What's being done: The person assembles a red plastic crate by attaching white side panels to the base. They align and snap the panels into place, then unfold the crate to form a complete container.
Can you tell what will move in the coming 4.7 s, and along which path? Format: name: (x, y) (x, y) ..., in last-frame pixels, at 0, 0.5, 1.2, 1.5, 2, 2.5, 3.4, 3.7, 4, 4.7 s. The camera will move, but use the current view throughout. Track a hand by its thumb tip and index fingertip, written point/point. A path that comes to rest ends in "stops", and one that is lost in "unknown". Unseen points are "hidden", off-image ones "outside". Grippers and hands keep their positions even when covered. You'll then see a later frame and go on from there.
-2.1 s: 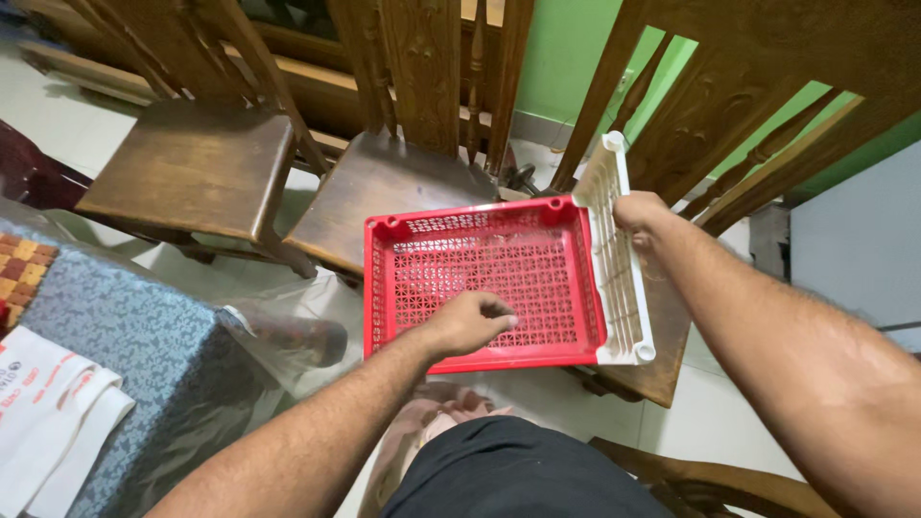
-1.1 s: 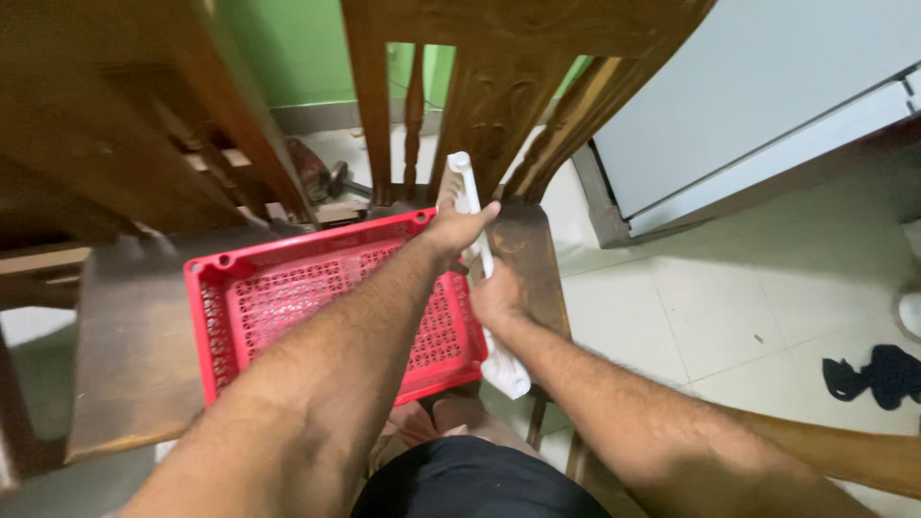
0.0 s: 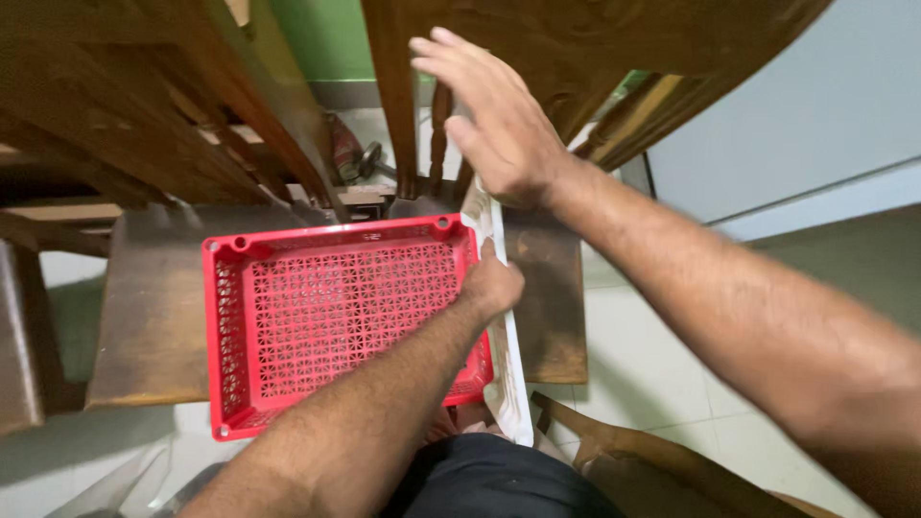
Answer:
white lattice side panel: (501, 314) (502, 310) (501, 316) (501, 317) (499, 316) (482, 270) (499, 246) (503, 250) (493, 250) (501, 245)
left hand: (509, 267)/(481, 241) (512, 262)/(490, 237) (512, 265)/(487, 253) (511, 267)/(489, 248) (508, 265)/(488, 244) (495, 215)/(477, 214) (541, 295)/(529, 308) (543, 312)/(521, 310) (540, 316)/(514, 308) (548, 316)/(527, 306)
right hand: (467, 134)/(445, 72) (440, 142)/(437, 94) (440, 137)/(442, 68) (439, 171)/(444, 104) (433, 171)/(436, 109) (547, 305)/(536, 288) (576, 342)/(578, 334) (574, 340)/(549, 362) (566, 334)/(544, 355) (562, 347)/(598, 327)

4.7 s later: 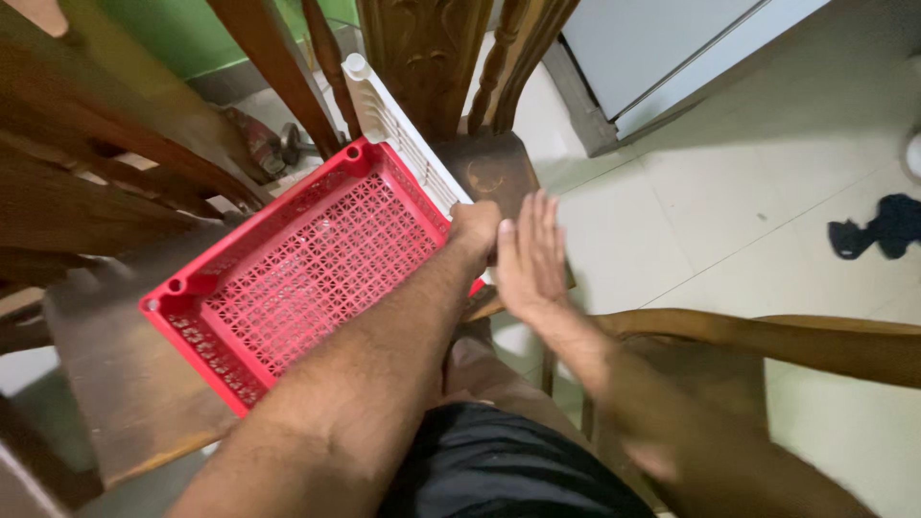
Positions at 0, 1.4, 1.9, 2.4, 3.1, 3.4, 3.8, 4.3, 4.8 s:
red perforated plastic crate base: (309, 276) (315, 304) (314, 300) (320, 301) (325, 306) (329, 303) stops
white lattice side panel: (417, 161) (466, 160) (463, 152) (462, 157) (479, 169) (478, 172) (485, 179) (459, 157) (476, 159)
left hand: (491, 206)/(471, 210) (274, 400)/(227, 407) (280, 394)/(233, 403) (279, 399)/(236, 403) (279, 407)/(234, 411) (275, 408)/(239, 410) (275, 409)/(244, 411) (281, 405)/(248, 406) (288, 403)/(245, 408)
right hand: (506, 219)/(534, 189) (479, 216)/(498, 154) (423, 201)/(463, 119) (400, 175)/(451, 98) (345, 76)/outside (327, 114)/(366, 24) (339, 140)/(363, 64) (416, 233)/(427, 152) (483, 235)/(499, 229)

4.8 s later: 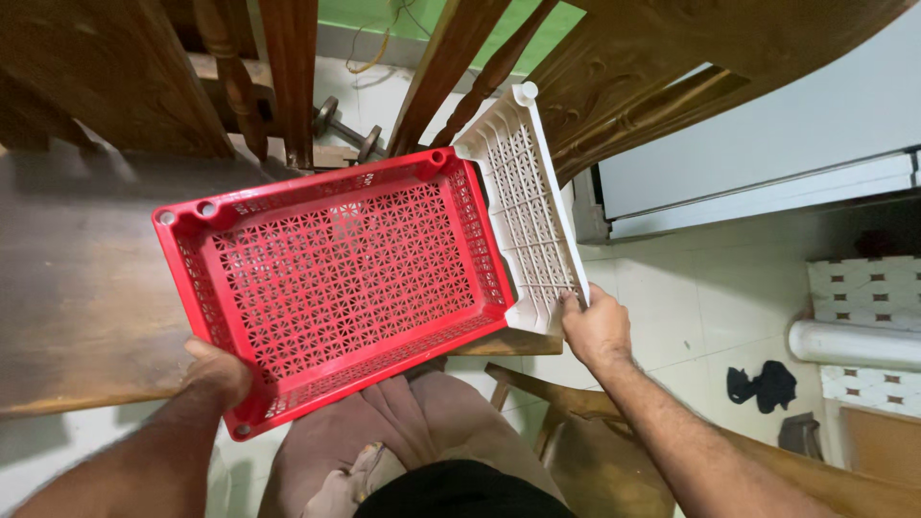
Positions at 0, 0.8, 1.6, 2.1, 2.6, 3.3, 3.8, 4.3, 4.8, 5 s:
red perforated plastic crate base: (343, 285) (348, 276) (346, 259) stops
white lattice side panel: (527, 213) (525, 208) (499, 199) stops
left hand: (249, 366)/(196, 353) (244, 347)/(186, 340) outside/(138, 510) outside outside outside outside unknown
right hand: (563, 291)/(572, 292) (554, 289)/(569, 290) (436, 429)/(449, 381) outside outside outside outside unknown

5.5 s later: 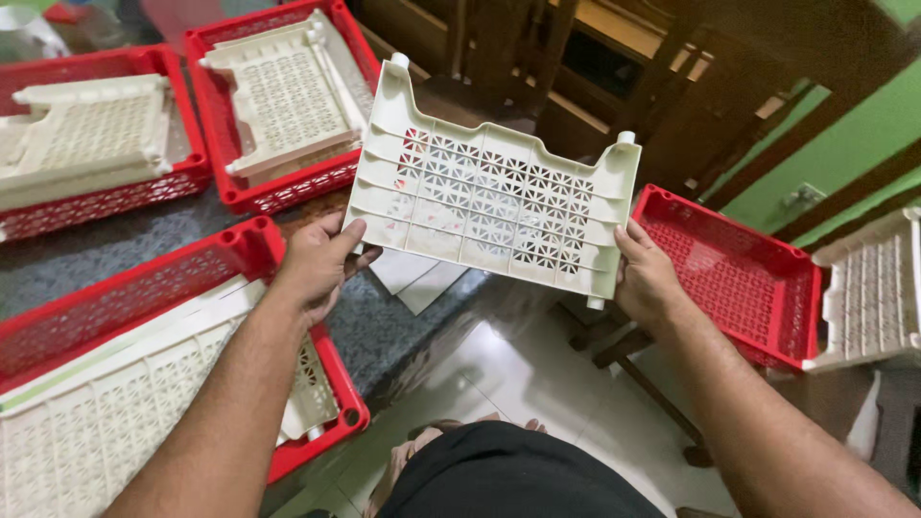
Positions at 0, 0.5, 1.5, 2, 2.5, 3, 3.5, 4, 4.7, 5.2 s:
red perforated plastic crate base: (722, 276) (722, 276) (722, 276) (722, 276) (722, 276) (722, 276) (738, 271) (736, 269) (753, 264) (766, 262)
white lattice side panel: (492, 194) (667, 230) (708, 221) (700, 186) (709, 148) (734, 170) (742, 163) (737, 169) stops
left hand: (361, 220)/(376, 213) (565, 207)/(549, 181) (637, 178)/(625, 171) (723, 242)/(701, 234) (679, 211)/(672, 202) (692, 222)/(676, 222) (641, 275)/(630, 274) (644, 284)/(648, 290) (633, 290)/(637, 287) (631, 287)/(631, 288)
right hand: (619, 227)/(603, 210) (747, 300)/(733, 283) (738, 314)/(715, 309) (706, 302)/(687, 302) (682, 231)/(677, 234) (714, 234)/(722, 222) (718, 232)/(723, 224) (714, 232)/(722, 225) (728, 239)/(727, 232) (740, 238)/(738, 230)

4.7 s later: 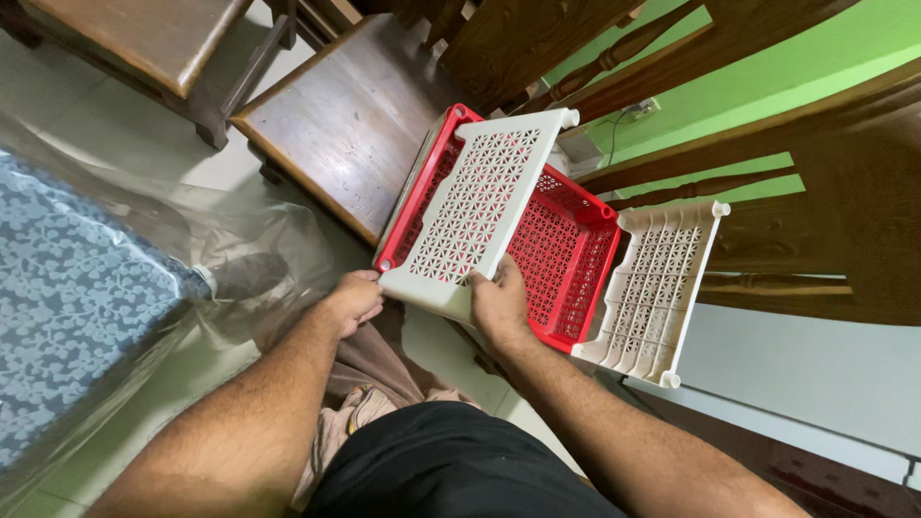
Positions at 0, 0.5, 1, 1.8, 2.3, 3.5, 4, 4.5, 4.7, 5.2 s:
red perforated plastic crate base: (530, 242) (541, 242) (547, 242) (514, 235) (485, 223) (537, 239) (591, 279) stops
white lattice side panel: (472, 209) (480, 205) (484, 199) (462, 168) (402, 147) (399, 135) (426, 155) (417, 135) stops
left hand: (381, 288)/(390, 277) (379, 283)/(383, 279) (378, 273)/(379, 271) (377, 267)/(382, 268) (378, 269)/(380, 269) (425, 242)/(387, 208) (416, 308)/(452, 254) (411, 252)/(437, 236) (399, 226)/(432, 211) (417, 224)/(458, 201)
right hand: (473, 273)/(478, 255) (486, 275)/(489, 257) (487, 267)/(493, 251) (449, 244)/(469, 221) (409, 233)/(426, 203) (413, 248)/(390, 243) (462, 274)/(455, 270) (413, 224)/(492, 190) (382, 242)/(454, 211) (370, 227)/(462, 191)

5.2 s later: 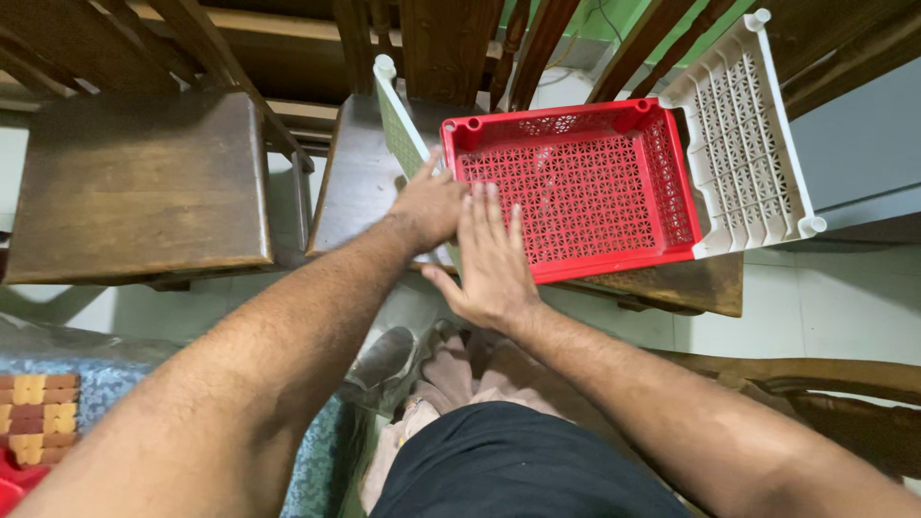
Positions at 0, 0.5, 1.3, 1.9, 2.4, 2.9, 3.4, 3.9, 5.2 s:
red perforated plastic crate base: (570, 194) (570, 194) (573, 194) (571, 199) (565, 199) (597, 225) (564, 227) (560, 333) (528, 449)
white lattice side panel: (737, 144) (737, 144) (720, 176) (707, 198) (716, 175) (788, 165) (772, 160) (802, 286) (683, 406)
white lattice side panel: (413, 155) (429, 170) (400, 174) (397, 180) (392, 174) (373, 154) (391, 135) (410, 121) (409, 176)
left hand: (462, 223)/(482, 180) (460, 252)/(477, 201) (421, 231)/(427, 257) (418, 258)/(419, 263) (425, 249)/(426, 255) (417, 274)/(402, 259) (429, 251)/(402, 254) (454, 233)/(415, 259) (432, 246)/(430, 253)
right hand: (419, 257)/(469, 176) (509, 215)/(553, 180) (603, 263)/(580, 259) (592, 278)/(576, 272) (592, 268)/(582, 258) (606, 256)/(591, 245) (617, 253)/(603, 254) (487, 188)/(482, 194) (451, 260)/(457, 238)

